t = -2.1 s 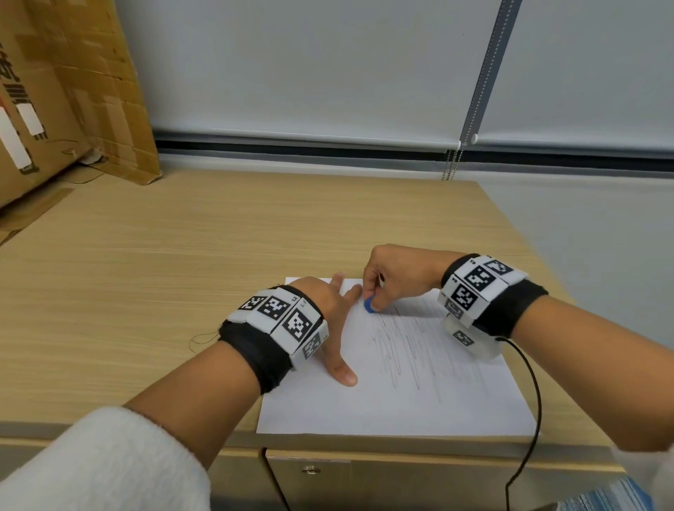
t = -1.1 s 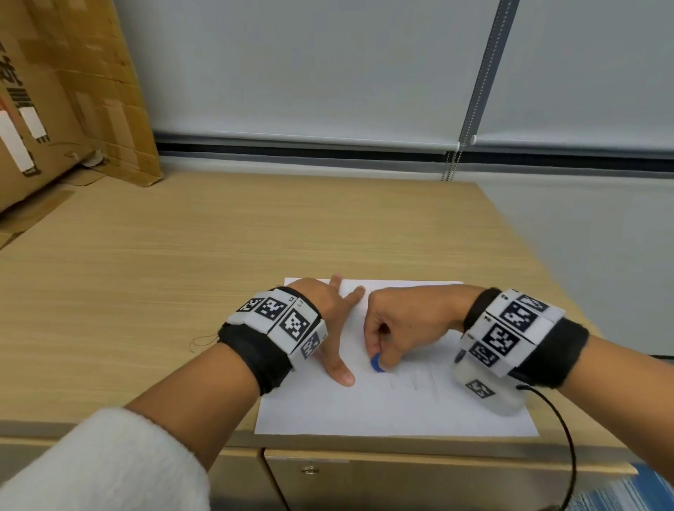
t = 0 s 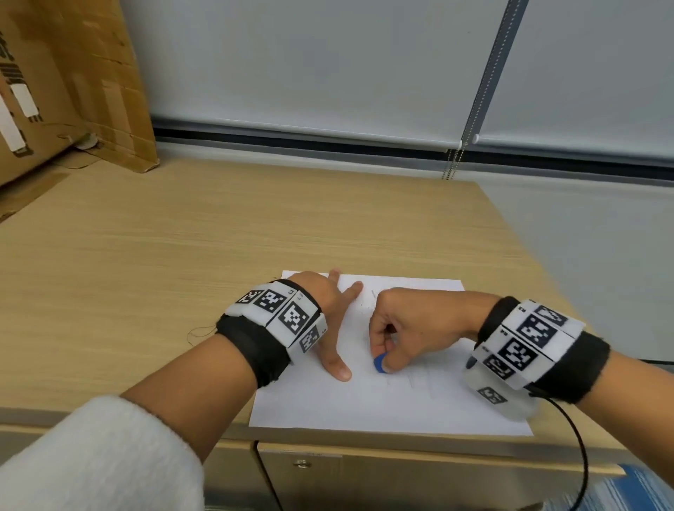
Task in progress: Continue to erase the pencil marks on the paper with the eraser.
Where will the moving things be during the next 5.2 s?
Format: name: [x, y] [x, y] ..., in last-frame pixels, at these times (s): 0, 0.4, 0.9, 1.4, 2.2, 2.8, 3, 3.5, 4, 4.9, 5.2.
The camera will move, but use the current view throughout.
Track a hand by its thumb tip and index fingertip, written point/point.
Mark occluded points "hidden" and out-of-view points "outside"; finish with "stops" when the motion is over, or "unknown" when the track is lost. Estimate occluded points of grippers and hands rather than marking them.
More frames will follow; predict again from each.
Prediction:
small blue eraser: [380, 363] [372, 366] [370, 300] [376, 333] [375, 304] [375, 291] [367, 293] [357, 305] [371, 316] [381, 341] [384, 352]
right hand: [380, 366]/[380, 361] [370, 371]/[370, 366] [365, 307]/[368, 307] [376, 334]/[375, 330] [376, 310]/[376, 308] [374, 295]/[373, 293] [369, 298]/[367, 295] [357, 304]/[355, 301] [369, 314]/[366, 312] [381, 340]/[377, 337] [383, 352]/[380, 347]

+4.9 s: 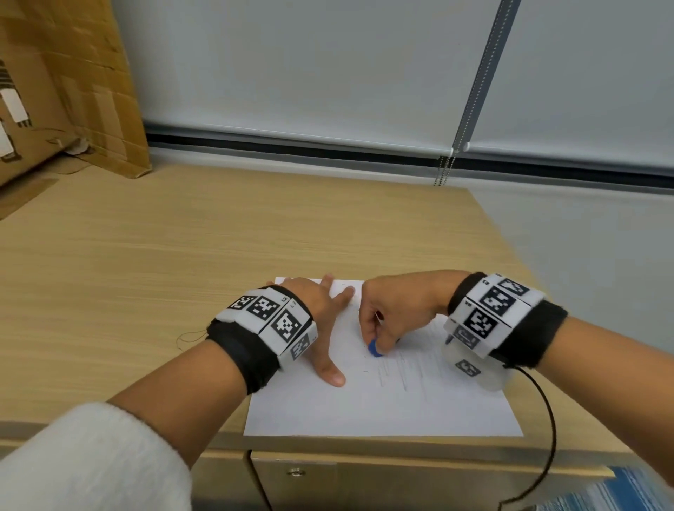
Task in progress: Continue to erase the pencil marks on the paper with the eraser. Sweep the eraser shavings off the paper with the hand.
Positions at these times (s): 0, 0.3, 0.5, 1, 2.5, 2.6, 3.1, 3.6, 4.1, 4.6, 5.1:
small blue eraser: [375, 348] [378, 359] [375, 357] [379, 366] [448, 390] [448, 390] [446, 390] [447, 390] [447, 390] [419, 322] [360, 308]
left hand: [335, 386]/[351, 287] [334, 385]/[350, 286] [334, 383]/[352, 285] [334, 383]/[352, 285] [351, 393]/[321, 322] [373, 406]/[348, 327] [380, 342]/[353, 289] [352, 311]/[314, 275] [339, 313]/[315, 273] [348, 361]/[346, 282] [347, 363]/[356, 285]
right hand: [375, 346]/[371, 343] [377, 359]/[374, 353] [374, 360]/[376, 357] [379, 371]/[379, 368] [431, 396]/[431, 393] [429, 396]/[431, 392] [428, 396]/[431, 394] [428, 396]/[432, 392] [429, 397]/[432, 391] [410, 324]/[404, 324] [359, 308]/[362, 308]

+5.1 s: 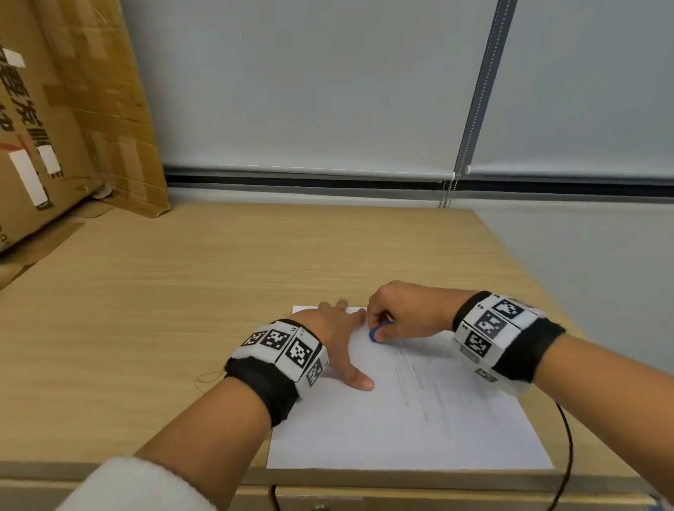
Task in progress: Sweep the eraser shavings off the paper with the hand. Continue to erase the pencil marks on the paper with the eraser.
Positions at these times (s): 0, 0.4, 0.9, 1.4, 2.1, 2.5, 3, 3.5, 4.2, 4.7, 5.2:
small blue eraser: [376, 334] [375, 334] [387, 325] [384, 316] [392, 329] [403, 357] [379, 323] [393, 344] [399, 363] [402, 392] [407, 399]
right hand: [375, 334]/[378, 334] [372, 333]/[374, 332] [383, 323]/[384, 321] [381, 315]/[382, 316] [390, 327]/[390, 328] [400, 352]/[400, 353] [375, 322]/[376, 323] [388, 339]/[389, 340] [395, 359]/[399, 359] [400, 385]/[401, 387] [403, 393]/[408, 395]

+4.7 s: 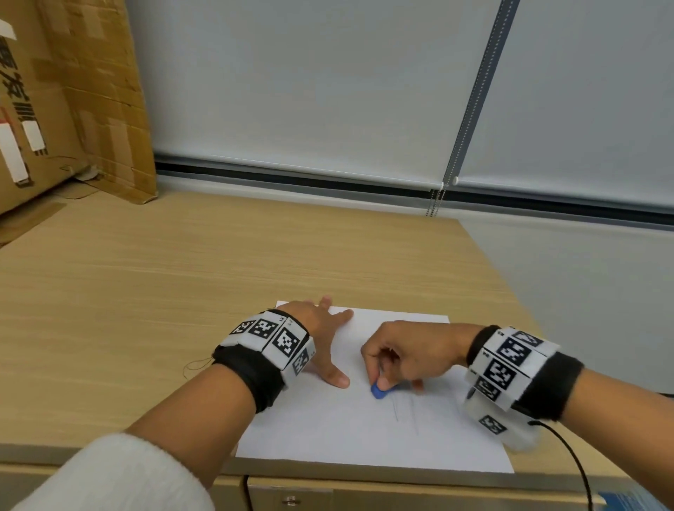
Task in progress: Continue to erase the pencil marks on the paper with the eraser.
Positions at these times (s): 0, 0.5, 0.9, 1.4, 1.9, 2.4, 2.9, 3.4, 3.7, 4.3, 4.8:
small blue eraser: [379, 390] [383, 396] [388, 385] [381, 350] [370, 326] [373, 354] [381, 344] [386, 357] [388, 361] [396, 390] [397, 401]
left hand: [342, 389]/[350, 309] [342, 388]/[349, 309] [341, 391]/[349, 309] [342, 392]/[349, 309] [341, 391]/[350, 310] [341, 393]/[350, 310] [339, 392]/[349, 310] [340, 392]/[349, 310] [340, 393]/[348, 310] [340, 393]/[348, 309] [345, 403]/[348, 311]
right hand: [377, 383]/[378, 385] [380, 391]/[384, 392] [385, 379]/[388, 380] [377, 346]/[378, 348] [365, 319]/[368, 320] [371, 350]/[373, 351] [378, 338]/[380, 341] [384, 353]/[387, 355] [385, 357]/[390, 359] [393, 386]/[397, 387] [393, 395]/[392, 398]

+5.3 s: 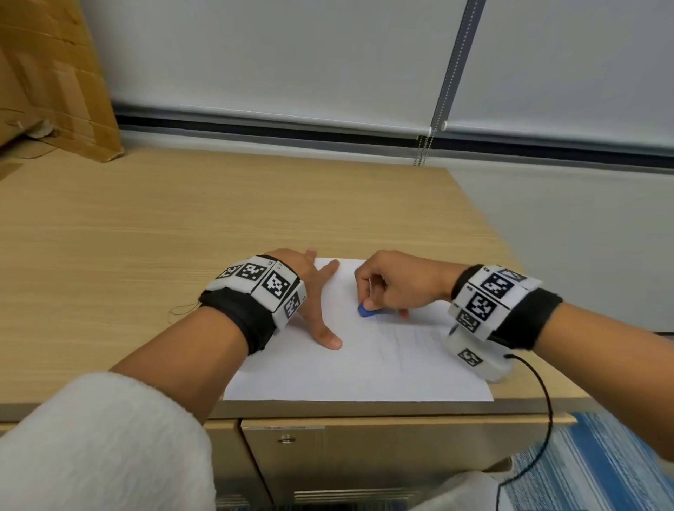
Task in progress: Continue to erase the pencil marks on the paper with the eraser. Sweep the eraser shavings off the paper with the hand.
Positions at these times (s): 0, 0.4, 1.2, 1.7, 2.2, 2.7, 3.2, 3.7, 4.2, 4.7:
small blue eraser: [368, 311] [388, 338] [384, 335] [406, 343] [440, 363] [441, 364] [438, 363] [440, 363] [428, 282] [376, 273]
left hand: [334, 349]/[335, 262] [335, 349]/[335, 260] [333, 349]/[335, 261] [334, 347]/[335, 262] [341, 325]/[310, 264] [360, 347]/[332, 289] [359, 320]/[323, 272] [351, 314]/[320, 267] [336, 346]/[341, 268] [347, 340]/[345, 274]
right hand: [364, 309]/[367, 311] [384, 334]/[388, 336] [380, 331]/[383, 331] [403, 338]/[402, 337] [430, 361]/[424, 352] [433, 362]/[424, 353] [429, 362]/[422, 354] [426, 364]/[424, 356] [415, 282]/[421, 284] [367, 274]/[373, 274]

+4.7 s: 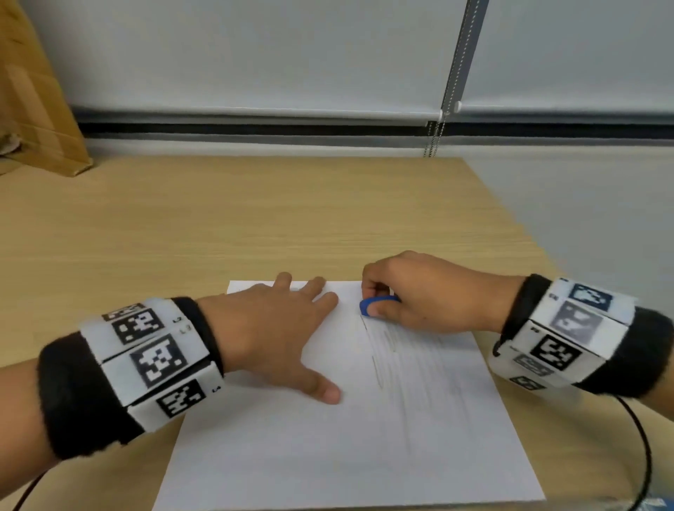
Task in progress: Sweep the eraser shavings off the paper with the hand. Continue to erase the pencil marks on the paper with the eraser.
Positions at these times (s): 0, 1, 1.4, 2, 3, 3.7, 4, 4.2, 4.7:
small blue eraser: [376, 303] [371, 313] [374, 326] [363, 330] [379, 375] [361, 302] [352, 302] [355, 312] [365, 326]
left hand: [337, 403]/[337, 303] [334, 401]/[351, 287] [335, 400]/[351, 286] [334, 401]/[354, 291] [353, 421]/[351, 289] [352, 425]/[338, 286] [352, 423]/[336, 284] [352, 421]/[342, 285] [349, 423]/[349, 286]
right hand: [364, 305]/[371, 305] [364, 322]/[368, 317] [369, 332]/[371, 328] [360, 336]/[362, 334] [374, 378]/[395, 376] [355, 303]/[379, 303] [344, 303]/[371, 301] [349, 312]/[376, 307] [358, 323]/[386, 318]

